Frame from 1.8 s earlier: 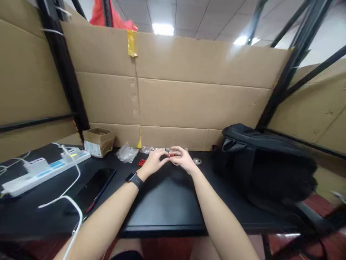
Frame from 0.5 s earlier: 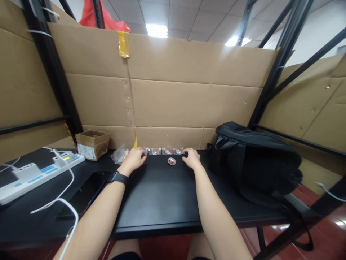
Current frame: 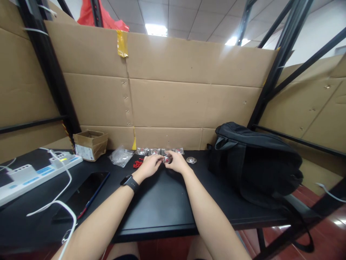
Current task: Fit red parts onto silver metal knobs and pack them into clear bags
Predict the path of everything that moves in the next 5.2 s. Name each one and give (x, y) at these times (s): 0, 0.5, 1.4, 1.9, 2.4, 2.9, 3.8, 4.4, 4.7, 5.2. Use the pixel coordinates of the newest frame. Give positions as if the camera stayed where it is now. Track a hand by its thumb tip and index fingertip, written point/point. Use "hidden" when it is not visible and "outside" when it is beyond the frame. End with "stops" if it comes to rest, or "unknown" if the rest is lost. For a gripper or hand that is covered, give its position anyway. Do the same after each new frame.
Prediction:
silver metal knob: (167, 159) (164, 160) (188, 160) (191, 160) stops
small clear plastic bag: (179, 151) (179, 151) (179, 151) (179, 151) (179, 151) (176, 157) (161, 154) (163, 154) (165, 154) (185, 147)
left hand: (162, 161)/(166, 159) (162, 160)/(162, 160) (139, 160)/(138, 162) (139, 155)/(138, 157) (142, 155)/(142, 157) (145, 156)/(145, 159) (153, 154)/(153, 148) (162, 156)/(165, 157) (163, 159)/(163, 159) (158, 160)/(157, 161)
right hand: (166, 164)/(164, 154) (160, 166)/(159, 154) (187, 162)/(188, 159) (192, 159)/(192, 159) (174, 158)/(174, 149) (182, 162)/(176, 157) (166, 155)/(168, 153) (169, 153)/(169, 151) (168, 154)/(169, 153) (190, 150)/(191, 145)

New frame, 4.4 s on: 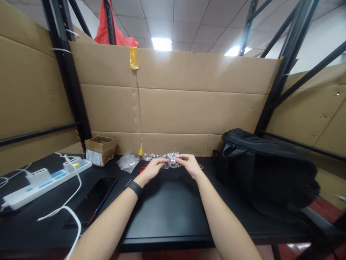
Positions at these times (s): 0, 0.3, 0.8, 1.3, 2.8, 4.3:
small clear plastic bag: (171, 160) (173, 161) (192, 154) (191, 161) stops
silver metal knob: hidden hidden (166, 165) (169, 171) (169, 165) (172, 161)
left hand: (168, 163)/(171, 163) (170, 166)/(170, 166) (164, 166)/(163, 167) (167, 169)/(164, 171) (166, 165)/(166, 166) (169, 163)/(169, 162)
right hand: (175, 160)/(175, 157) (175, 161)/(176, 160) (196, 157)/(197, 152) (168, 177)/(168, 166) (168, 167)/(168, 167) (167, 164)/(173, 161)

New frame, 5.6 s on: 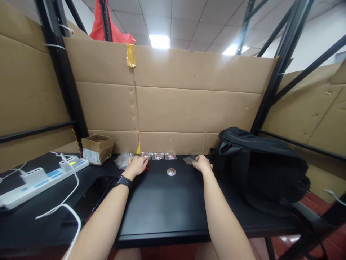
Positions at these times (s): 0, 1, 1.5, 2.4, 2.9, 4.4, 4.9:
silver metal knob: (171, 172) (171, 172) (171, 171) (171, 174) (169, 159) (195, 166) (196, 167)
left hand: (147, 160)/(148, 163) (171, 171)/(173, 166) (171, 175)/(174, 167) (159, 161)/(162, 157) (171, 161)/(171, 160) (144, 164)/(144, 164) (149, 161)/(150, 161)
right hand: (195, 165)/(196, 160) (193, 169)/(193, 164) (193, 166)/(190, 163) (172, 173)/(170, 172) (170, 159)/(171, 160) (195, 171)/(196, 164) (190, 162)/(190, 155)

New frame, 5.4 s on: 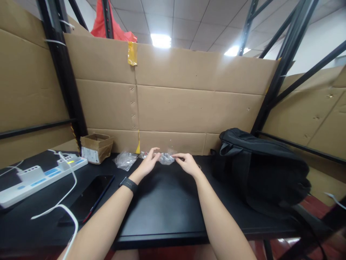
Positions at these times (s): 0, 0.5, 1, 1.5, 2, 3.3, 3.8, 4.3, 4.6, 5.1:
small clear plastic bag: (167, 158) (164, 161) (137, 152) (126, 157) (125, 155) hidden hidden hidden hidden hidden
small clear plastic bag: (170, 156) (170, 156) (170, 156) (170, 156) (170, 156) (173, 164) (168, 165) (174, 165) (171, 161) (170, 155)
left hand: (159, 153)/(161, 149) (160, 159)/(161, 158) (133, 150)/(133, 150) (124, 157)/(121, 156) (120, 158)/(116, 151) (157, 160)/(160, 156) (163, 172)/(168, 167) (169, 173)/(169, 174) (166, 163)/(168, 163) (163, 157)/(163, 156)
right hand: (176, 159)/(171, 157) (174, 159)/(173, 154) (177, 158)/(176, 153) (177, 160)/(176, 155) (178, 161)/(176, 156) (175, 173)/(173, 163) (171, 168)/(170, 165) (177, 161)/(175, 162) (176, 155)/(175, 158) (177, 153)/(176, 154)

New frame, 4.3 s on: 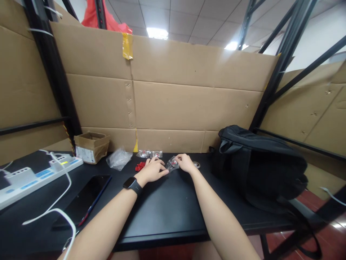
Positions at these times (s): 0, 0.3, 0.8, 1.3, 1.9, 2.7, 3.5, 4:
small clear plastic bag: (172, 164) (170, 160) (169, 154) (168, 157) (186, 151) (185, 160) stops
silver metal knob: hidden hidden hidden hidden (166, 167) (166, 164) (166, 157) (172, 155)
left hand: (168, 171)/(168, 173) (165, 161)/(167, 162) (161, 156)/(161, 154) (166, 159)/(166, 158) (165, 165)/(161, 168) (161, 158)/(160, 163) (165, 159)/(166, 159) (153, 157)/(153, 158)
right hand: (176, 159)/(174, 161) (175, 154)/(174, 156) (176, 151)/(175, 153) (171, 154)/(170, 155) (187, 154)/(189, 147) (161, 171)/(162, 163) (163, 159)/(162, 156) (167, 155)/(168, 152)

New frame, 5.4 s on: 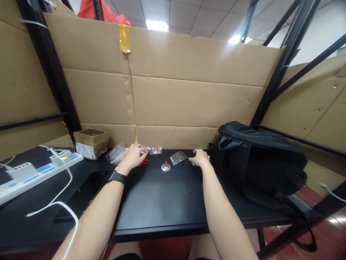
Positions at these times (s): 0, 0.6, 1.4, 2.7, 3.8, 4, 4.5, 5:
small clear plastic bag: (178, 157) (178, 157) (178, 157) (178, 157) (163, 154) (160, 156) stops
silver metal knob: (165, 168) (164, 159) (164, 156) (194, 161) stops
left hand: (147, 153)/(147, 154) (158, 161)/(158, 161) (161, 155)/(162, 156) (143, 154)/(142, 156) (160, 155)/(161, 152) (158, 152)/(157, 147) (164, 157)/(163, 148) (163, 155)/(163, 153)

